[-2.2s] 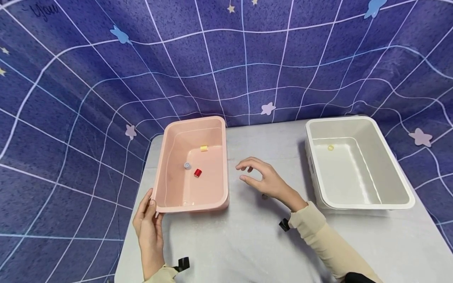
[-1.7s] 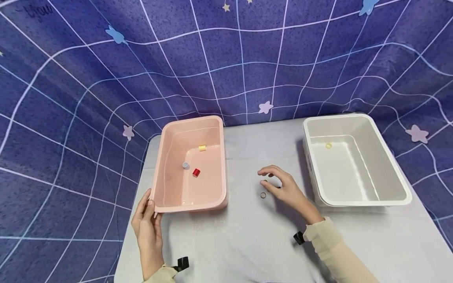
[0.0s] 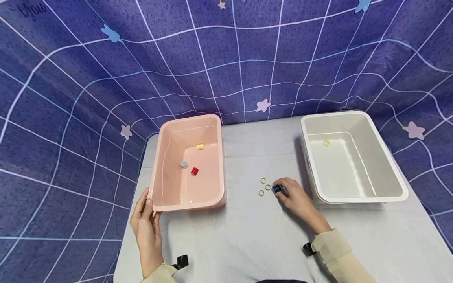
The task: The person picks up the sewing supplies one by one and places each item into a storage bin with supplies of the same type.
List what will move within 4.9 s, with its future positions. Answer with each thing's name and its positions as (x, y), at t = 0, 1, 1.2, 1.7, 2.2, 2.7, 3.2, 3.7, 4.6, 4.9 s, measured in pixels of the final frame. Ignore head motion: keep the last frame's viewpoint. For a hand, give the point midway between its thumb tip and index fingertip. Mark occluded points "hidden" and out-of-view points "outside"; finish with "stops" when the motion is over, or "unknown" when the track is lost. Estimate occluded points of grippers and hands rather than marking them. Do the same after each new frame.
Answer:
dark blue thread spool: (277, 189) (277, 190) (276, 190) (276, 188) (272, 181) (257, 168) (241, 155) (219, 140) (180, 133) (172, 135)
right hand: (270, 189) (269, 191) (269, 191) (267, 188) (263, 181) (249, 169) (232, 156) (211, 140) (172, 136) (164, 137)

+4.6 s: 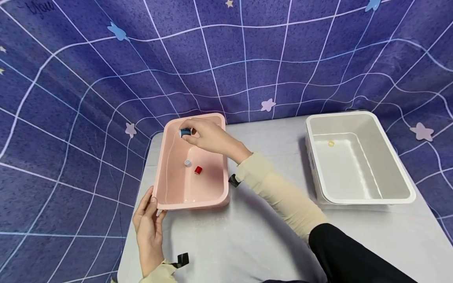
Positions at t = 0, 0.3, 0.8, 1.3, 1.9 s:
dark blue thread spool: (185, 132) (177, 134) (182, 136) (184, 141) (186, 145)
right hand: (177, 135) (169, 136) (175, 139) (182, 144) (185, 146)

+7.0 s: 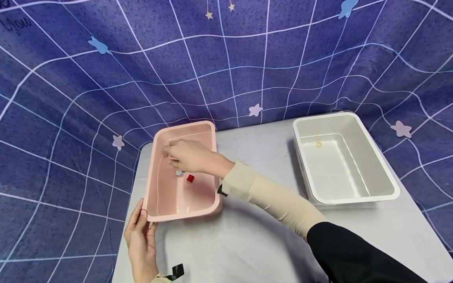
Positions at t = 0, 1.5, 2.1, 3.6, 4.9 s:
left hand: (139, 204) (138, 204) (139, 204) (136, 206) (216, 184)
right hand: (165, 158) (242, 162) (290, 156) (378, 167) (379, 182)

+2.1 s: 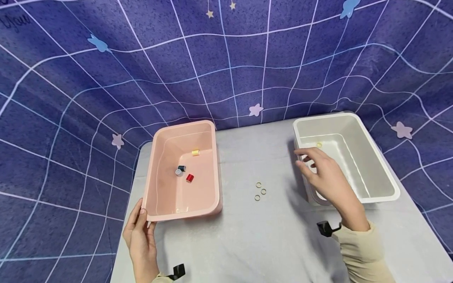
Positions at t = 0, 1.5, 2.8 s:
left hand: (138, 203) (135, 205) (216, 184)
right hand: (291, 157) (379, 168) (379, 183)

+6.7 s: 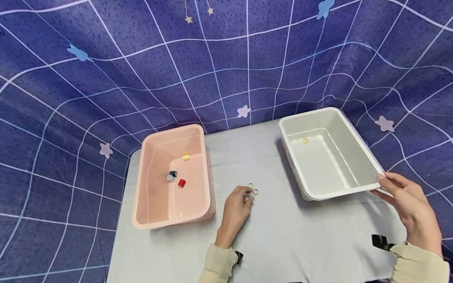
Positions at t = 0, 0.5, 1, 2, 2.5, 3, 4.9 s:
gold thimble ring: (251, 195) (262, 185) (276, 168) (322, 126) (330, 118) (336, 121) hidden
left hand: (248, 194) (259, 185) (272, 168) (317, 127) (326, 118) (333, 122) (318, 147)

